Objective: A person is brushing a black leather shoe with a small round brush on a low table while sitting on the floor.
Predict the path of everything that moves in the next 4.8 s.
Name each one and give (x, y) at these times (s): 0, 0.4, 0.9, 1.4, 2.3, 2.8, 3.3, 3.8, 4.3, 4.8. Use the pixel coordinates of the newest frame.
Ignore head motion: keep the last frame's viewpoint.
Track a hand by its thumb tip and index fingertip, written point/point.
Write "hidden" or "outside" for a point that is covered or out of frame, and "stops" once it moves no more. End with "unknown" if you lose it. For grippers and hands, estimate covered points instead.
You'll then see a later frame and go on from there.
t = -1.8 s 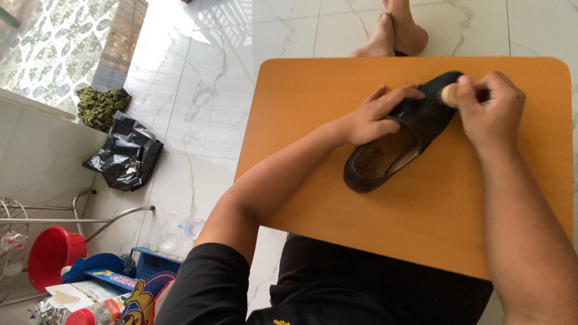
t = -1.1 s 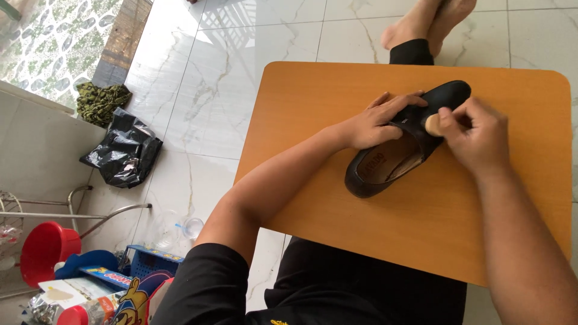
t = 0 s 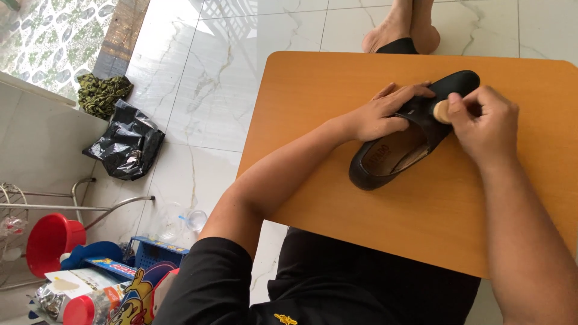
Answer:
small round wooden brush: (443, 111) (469, 100) (469, 100) (468, 101) (469, 103) (469, 103) (469, 104) (468, 104) (468, 104) (440, 115)
right hand: (453, 98)/(464, 111) (483, 82)/(491, 106) (484, 84)/(490, 107) (484, 83)/(488, 106) (485, 84)/(487, 105) (486, 85)/(488, 106) (484, 86)/(488, 108) (484, 85)/(487, 107) (485, 87)/(487, 110) (453, 96)/(465, 110)

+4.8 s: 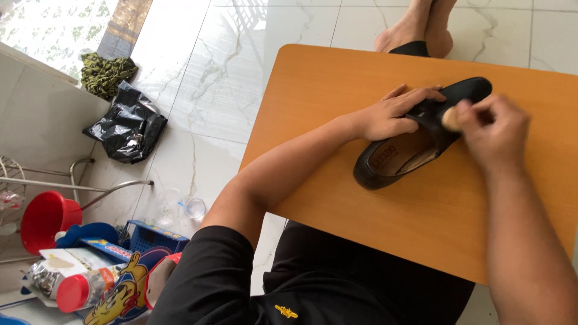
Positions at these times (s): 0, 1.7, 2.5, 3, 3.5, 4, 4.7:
small round wooden brush: (452, 118) (459, 122) (483, 111) (485, 103) (459, 121) (452, 121) (459, 120)
right hand: (467, 100)/(479, 114) (476, 105)/(486, 117) (497, 101)/(494, 107) (500, 92)/(508, 103) (476, 104)/(486, 118) (468, 105)/(477, 120) (475, 104)/(486, 124)

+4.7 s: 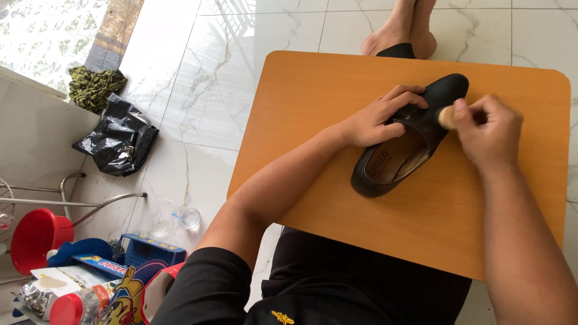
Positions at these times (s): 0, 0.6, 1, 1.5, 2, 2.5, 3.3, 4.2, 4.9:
small round wooden brush: (448, 117) (463, 102) (463, 106) (472, 103) (464, 106) (461, 109) (448, 123) (421, 134) (458, 114)
right hand: (462, 101)/(474, 120) (474, 90)/(481, 110) (470, 93)/(481, 114) (484, 90)/(492, 104) (475, 92)/(488, 114) (469, 95)/(482, 122) (453, 111)/(464, 128) (427, 121)/(447, 138) (460, 103)/(479, 127)

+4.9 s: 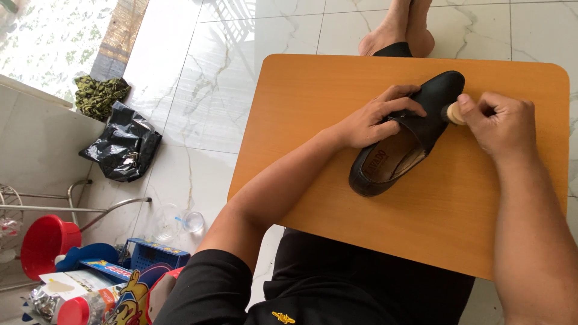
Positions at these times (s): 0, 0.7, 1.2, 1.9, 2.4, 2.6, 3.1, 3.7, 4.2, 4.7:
small round wooden brush: (454, 113) (466, 120) (452, 126) (451, 124) (449, 125) (449, 125) (449, 126) (450, 125) (460, 108) (440, 113)
left hand: (390, 129)/(419, 116) (393, 128)/(420, 131) (403, 136)/(437, 143) (422, 142)/(428, 135) (413, 133)/(419, 129) (412, 132)/(418, 115) (420, 129)/(420, 108) (426, 136)/(422, 109) (417, 138)/(422, 106) (398, 131)/(410, 105)
right hand: (457, 102)/(476, 126) (474, 107)/(492, 128) (457, 112)/(475, 125) (456, 111)/(469, 123) (456, 111)/(470, 123) (456, 113)/(469, 123) (455, 113)/(469, 125) (456, 113)/(469, 123) (476, 95)/(480, 111) (452, 101)/(463, 111)

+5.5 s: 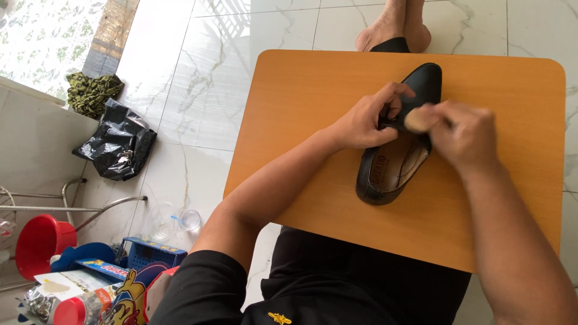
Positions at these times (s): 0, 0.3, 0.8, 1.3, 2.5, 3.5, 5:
black leather shoe: (401, 135) (402, 135) (399, 136) (398, 137) (404, 146) stops
small round wooden brush: (417, 119) (438, 99) (411, 114) (404, 113) (411, 125) (414, 119) (413, 119)
left hand: (391, 131)/(408, 97) (393, 131)/(407, 100) (394, 132)/(404, 91) (393, 136)/(401, 87) (395, 143)/(408, 91) stops
right hand: (426, 105)/(436, 115) (431, 94)/(449, 105) (405, 118)/(419, 111) (399, 116)/(413, 110) (418, 114)/(426, 114) (418, 112)/(423, 112) (414, 122)/(420, 108)

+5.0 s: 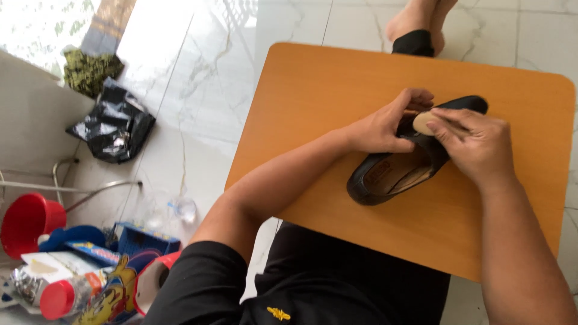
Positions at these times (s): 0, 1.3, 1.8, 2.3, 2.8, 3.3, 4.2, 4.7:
small round wooden brush: (429, 123) (436, 120) (430, 122) (430, 123) (432, 123) (431, 123) (442, 121) (418, 127)
right hand: (430, 126)/(437, 113) (427, 127)/(440, 110) (428, 125)/(439, 110) (426, 126)/(436, 110) (428, 128)/(436, 112) (430, 126)/(439, 113) (428, 126)/(448, 116) (421, 131)/(422, 122)

